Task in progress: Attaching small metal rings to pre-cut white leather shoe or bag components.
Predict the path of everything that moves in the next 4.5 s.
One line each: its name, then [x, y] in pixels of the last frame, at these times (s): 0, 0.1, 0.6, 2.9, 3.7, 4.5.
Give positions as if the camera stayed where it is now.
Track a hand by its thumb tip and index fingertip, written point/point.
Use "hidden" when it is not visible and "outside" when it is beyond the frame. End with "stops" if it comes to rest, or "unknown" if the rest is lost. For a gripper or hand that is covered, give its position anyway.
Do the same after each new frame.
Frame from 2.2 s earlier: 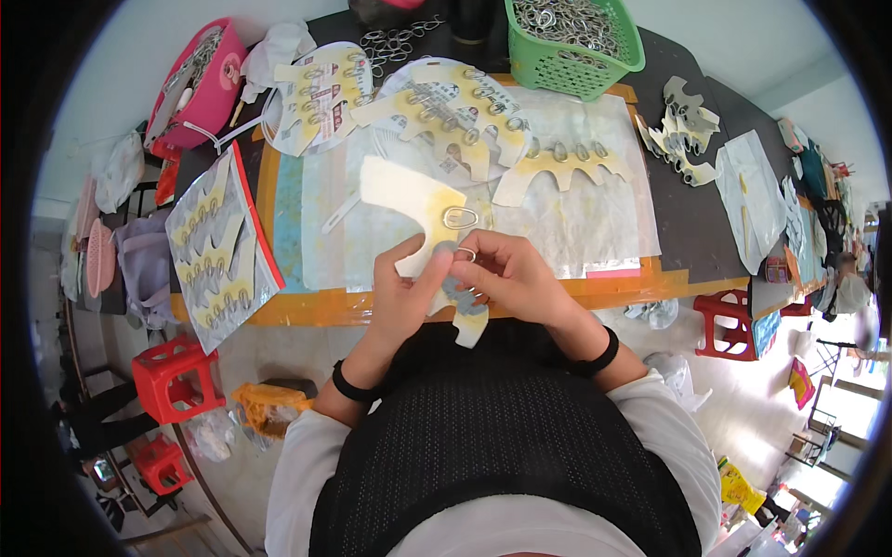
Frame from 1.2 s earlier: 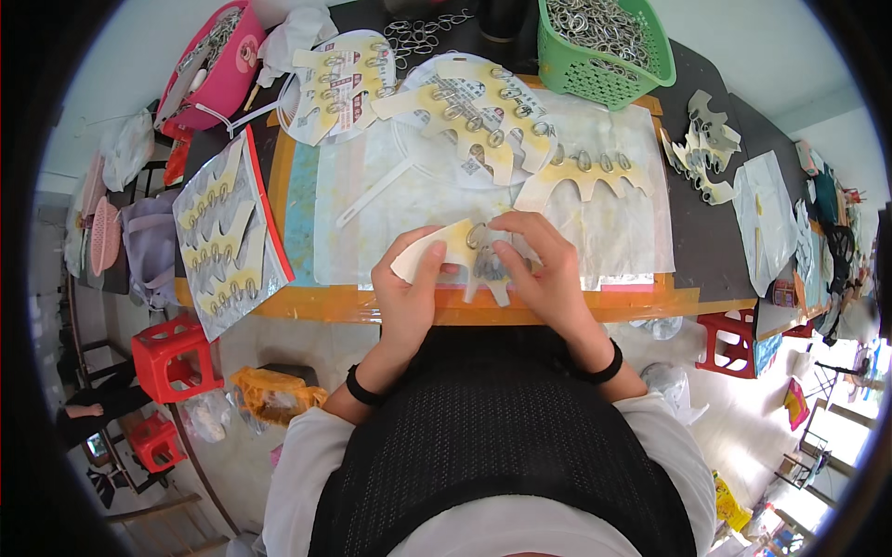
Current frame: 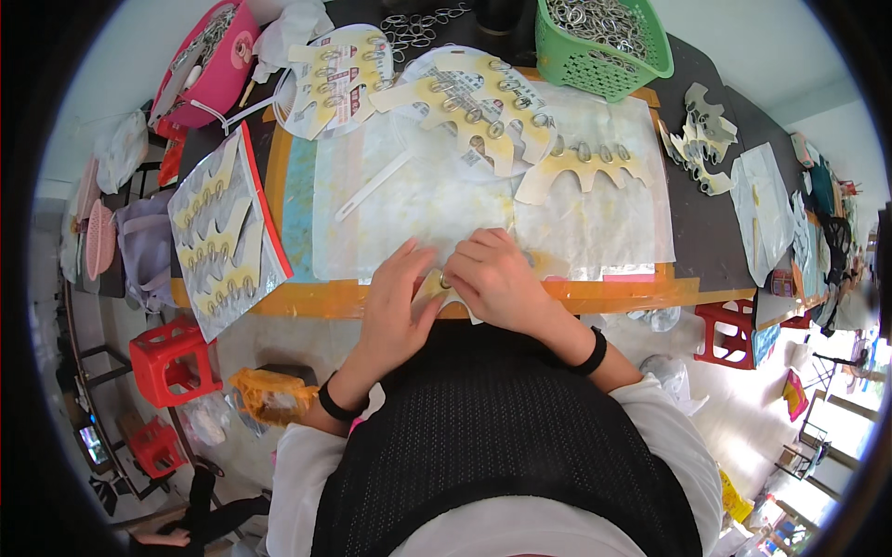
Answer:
white notched leather piece with metal rings: [463, 278] [461, 280] [481, 252] stops
left hand: [437, 299]/[427, 254] [441, 296]/[434, 250] [456, 266]/[454, 242] [455, 281]/[462, 271] [457, 280]/[452, 266] [456, 274]/[459, 263]
right hand: [453, 280]/[456, 275] [454, 280]/[454, 274] [475, 272]/[472, 262] [490, 277]/[477, 257] [479, 270]/[462, 252] [490, 270]/[477, 256]

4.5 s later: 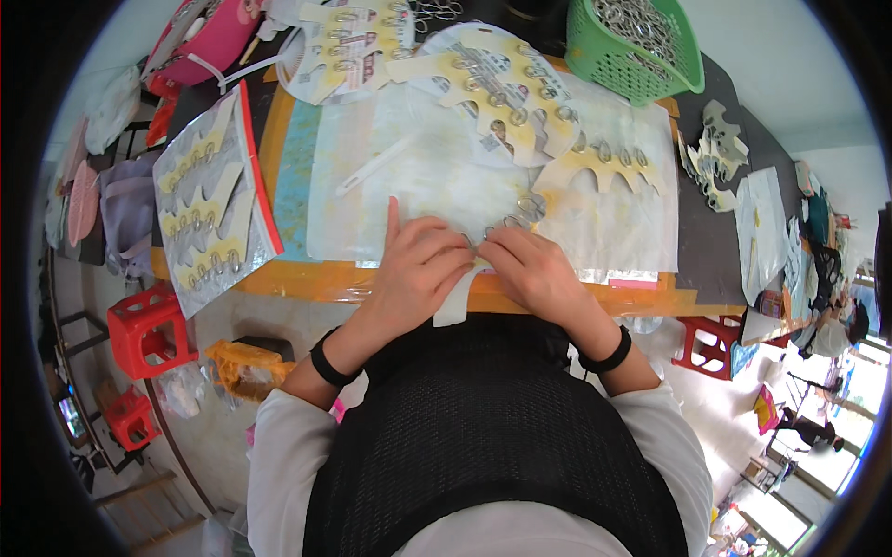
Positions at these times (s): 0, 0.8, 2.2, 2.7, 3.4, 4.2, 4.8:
white notched leather piece with metal rings: [496, 248] [515, 247] [510, 249] [507, 254] [526, 241] [582, 191] [569, 226]
left hand: [462, 268]/[467, 257] [494, 249]/[487, 241] [486, 268]/[502, 249] [482, 275]/[488, 265] [500, 260]/[507, 237] [557, 201]/[560, 183] [552, 219]/[551, 209]
right hand: [497, 268]/[487, 252] [505, 272]/[498, 254] [516, 269]/[503, 254] [507, 270]/[502, 255] [529, 253]/[518, 241] [575, 207]/[576, 192] [562, 223]/[567, 221]

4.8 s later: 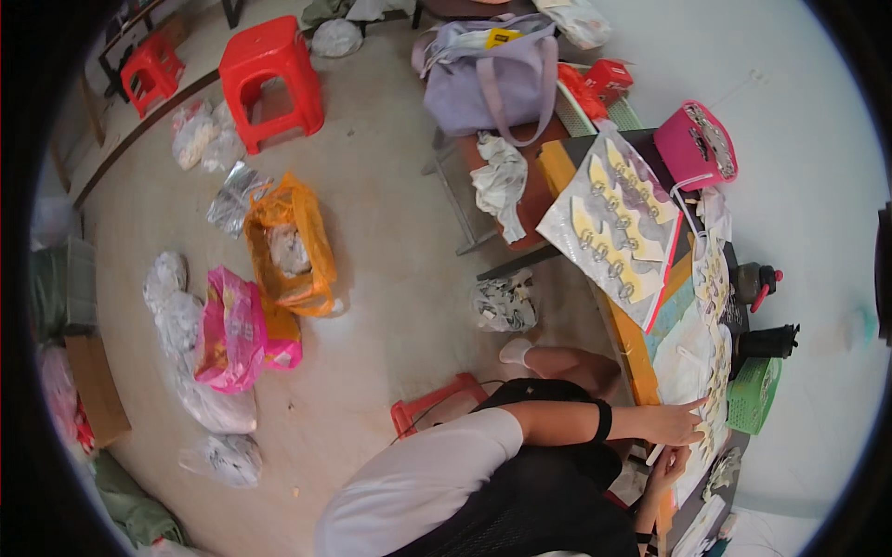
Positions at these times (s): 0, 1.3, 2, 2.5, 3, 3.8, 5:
white notched leather piece with metal rings: [677, 448] [665, 434] [665, 432] [663, 435] [658, 436] [661, 436] [670, 458]
left hand: [679, 439]/[684, 435] [657, 435]/[665, 432] [637, 433]/[653, 432] [639, 421]/[656, 423] [639, 423]/[648, 425] [647, 419]/[669, 399] [677, 452]/[669, 452]
right hand: [670, 445]/[670, 446] [650, 446]/[656, 440] [653, 439]/[667, 429] [653, 441]/[667, 431] [650, 442]/[657, 434] [652, 432]/[669, 420] [673, 461]/[670, 459]

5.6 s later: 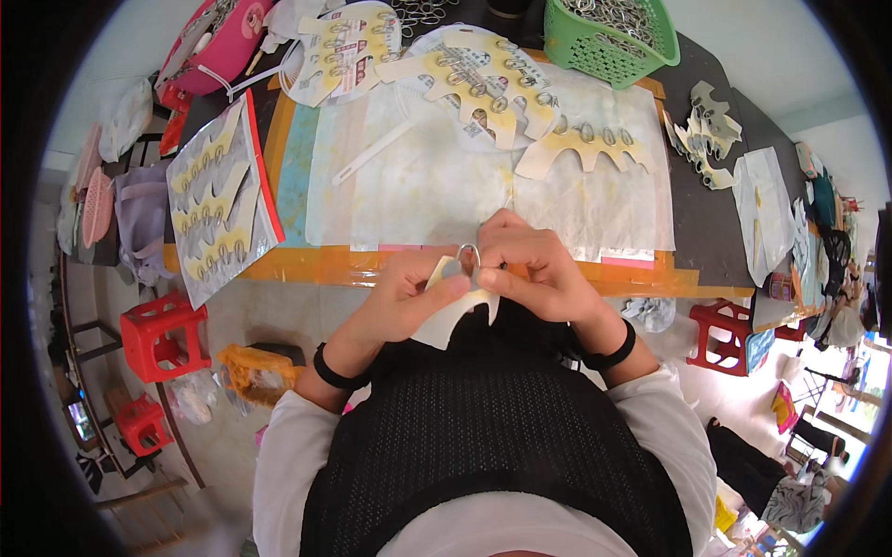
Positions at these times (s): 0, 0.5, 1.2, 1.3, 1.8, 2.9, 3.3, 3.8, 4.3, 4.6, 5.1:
white notched leather piece with metal rings: [466, 284] [470, 286] [472, 303] [470, 297] [480, 310] [477, 286] [476, 263] stops
left hand: [464, 284]/[472, 287] [460, 268]/[463, 276] [447, 292]/[474, 304] [404, 304]/[479, 301] [483, 324]/[484, 313] [422, 265]/[415, 236] [413, 267]/[411, 238] [464, 267]/[468, 232] [449, 278]/[452, 256] [459, 277]/[461, 249] [452, 272]/[464, 259]
right hand: [478, 283]/[480, 279] [480, 284]/[485, 280] [480, 313]/[482, 301] [485, 306]/[488, 294] [480, 301]/[492, 303] [505, 272]/[480, 253] [506, 265]/[493, 243] [491, 272]/[485, 243] [486, 278]/[480, 245] [488, 276]/[478, 256] [490, 274]/[485, 260]

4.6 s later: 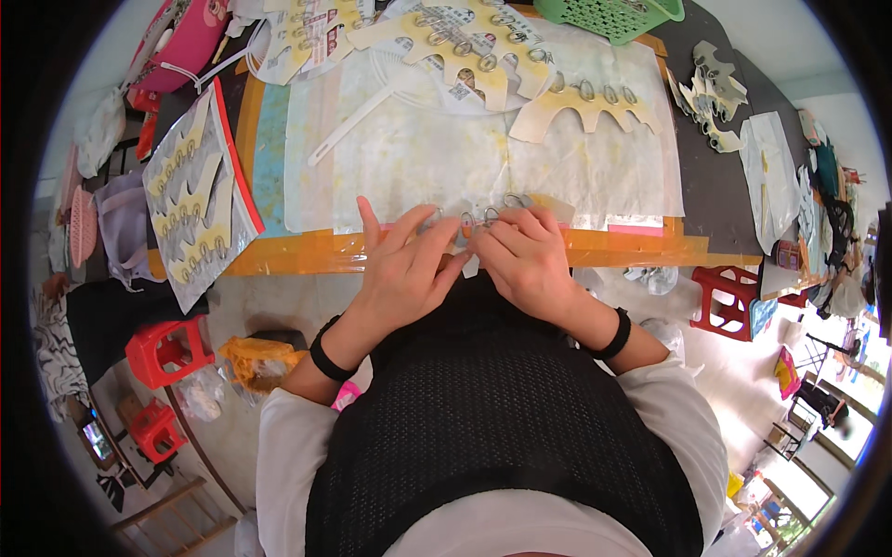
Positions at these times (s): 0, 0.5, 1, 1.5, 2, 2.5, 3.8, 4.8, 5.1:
left hand: [454, 253]/[454, 224] [446, 248]/[458, 234] [429, 273]/[448, 247] [429, 268]/[452, 245] [439, 266]/[445, 224] [439, 276]/[412, 236] [470, 241]/[468, 229] [455, 277]/[467, 247] [445, 270]/[451, 227]
right hand: [485, 251]/[473, 230] [488, 248]/[481, 234] [483, 275]/[485, 260] [498, 272]/[480, 254] [520, 245]/[508, 212] [505, 250]/[490, 215] [495, 240]/[493, 227] [517, 235]/[515, 213] [510, 226]/[521, 217]

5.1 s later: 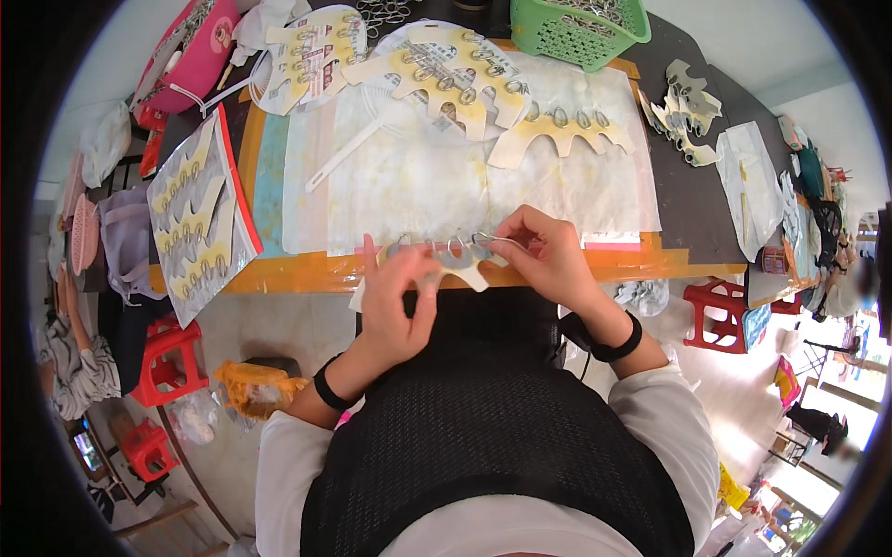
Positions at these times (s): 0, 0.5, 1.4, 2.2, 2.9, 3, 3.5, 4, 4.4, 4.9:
white notched leather piece with metal rings: [446, 260] [453, 272] [435, 245] [428, 249] [428, 250] [427, 250] [426, 250] [426, 248] [424, 249] [439, 228]
left hand: [432, 290]/[436, 250] [470, 289]/[474, 273] [464, 256]/[460, 240] [468, 258]/[471, 246] [461, 264]/[464, 251] [463, 274]/[466, 256] [458, 285]/[463, 258] [458, 284]/[462, 250] [454, 290]/[465, 260] [430, 318]/[423, 295]
right hand: [492, 249]/[503, 240] [483, 262]/[486, 265] [502, 264]/[493, 238] [496, 249]/[489, 235] [499, 254]/[491, 244] [501, 257]/[490, 248] [506, 280]/[497, 257] [500, 286]/[486, 250] [519, 247]/[522, 200] [485, 251]/[464, 216]

